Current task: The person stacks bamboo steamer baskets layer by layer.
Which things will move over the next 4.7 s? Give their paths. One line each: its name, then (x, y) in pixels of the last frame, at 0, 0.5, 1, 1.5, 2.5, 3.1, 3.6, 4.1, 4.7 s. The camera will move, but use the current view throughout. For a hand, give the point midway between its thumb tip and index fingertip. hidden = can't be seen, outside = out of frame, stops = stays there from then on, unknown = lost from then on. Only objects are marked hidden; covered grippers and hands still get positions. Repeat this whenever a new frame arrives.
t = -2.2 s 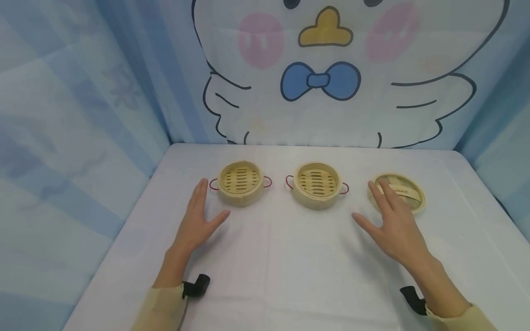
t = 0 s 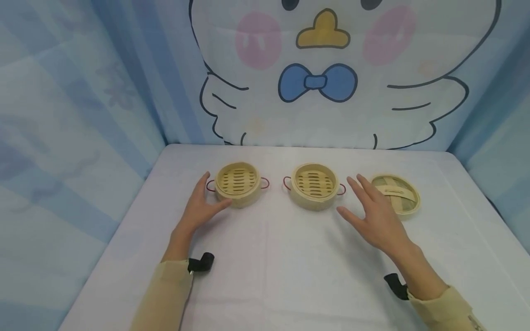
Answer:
right hand: (343, 192) (340, 194) (339, 196) (337, 195) (332, 195) (330, 194) stops

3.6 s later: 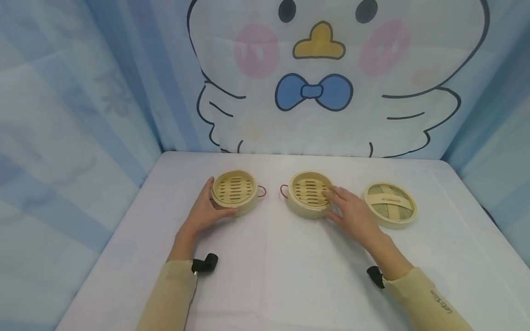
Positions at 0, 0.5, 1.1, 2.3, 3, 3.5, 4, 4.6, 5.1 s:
bamboo steamer basket with red handles: (311, 193) (311, 193) (311, 193) (311, 193) (311, 193) (311, 194) (311, 194) (310, 191) (302, 184)

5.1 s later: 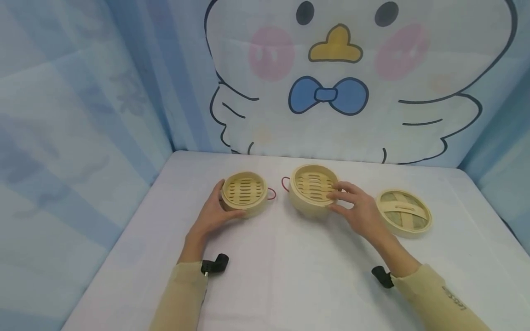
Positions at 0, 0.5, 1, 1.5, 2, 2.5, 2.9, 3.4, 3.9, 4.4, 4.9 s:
bamboo steamer basket with red handles: (314, 188) (304, 180) (287, 176) (273, 175) (266, 173) (258, 172) (253, 171) (247, 174) (244, 176) stops
right hand: (329, 202) (318, 195) (302, 190) (287, 188) (281, 185) (272, 184) (267, 183) (261, 186) (258, 187) stops

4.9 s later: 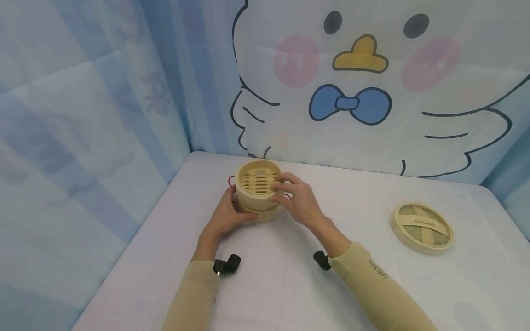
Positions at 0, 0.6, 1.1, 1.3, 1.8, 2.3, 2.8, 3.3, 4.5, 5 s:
left hand: (252, 198) (251, 199) (250, 199) (250, 199) (250, 198) (250, 198) (246, 197) (242, 192) (247, 187) (249, 188)
right hand: (273, 193) (272, 195) (270, 197) (269, 196) (268, 197) (271, 194) (278, 193) (289, 195) (308, 197) (321, 199)

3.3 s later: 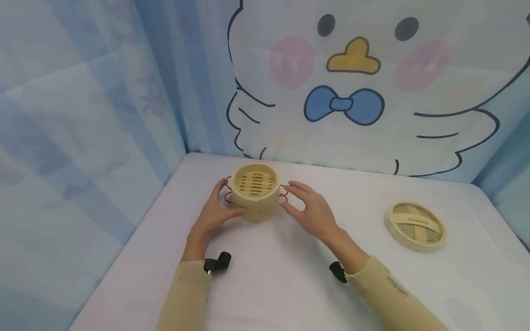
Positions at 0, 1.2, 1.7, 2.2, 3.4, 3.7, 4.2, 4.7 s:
right hand: (285, 194) (304, 196) (316, 198) (339, 199) (381, 218) (391, 219) (404, 220) (411, 220)

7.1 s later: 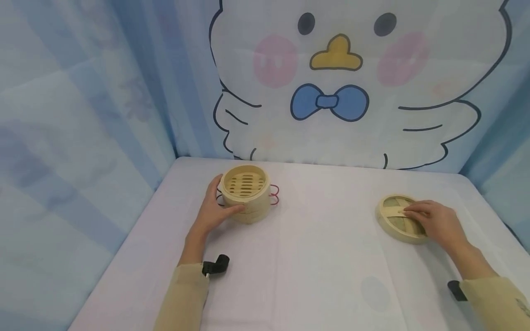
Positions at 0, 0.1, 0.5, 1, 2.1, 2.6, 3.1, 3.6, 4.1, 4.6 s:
woven bamboo steamer lid: (406, 218) (405, 218) (405, 218) (405, 218) (379, 202) (367, 194) (355, 190) (339, 188) (325, 184) (313, 179)
right hand: (405, 212) (407, 213) (408, 213) (408, 212) (383, 195) (373, 188) (362, 185) (346, 182) (332, 177) (319, 173)

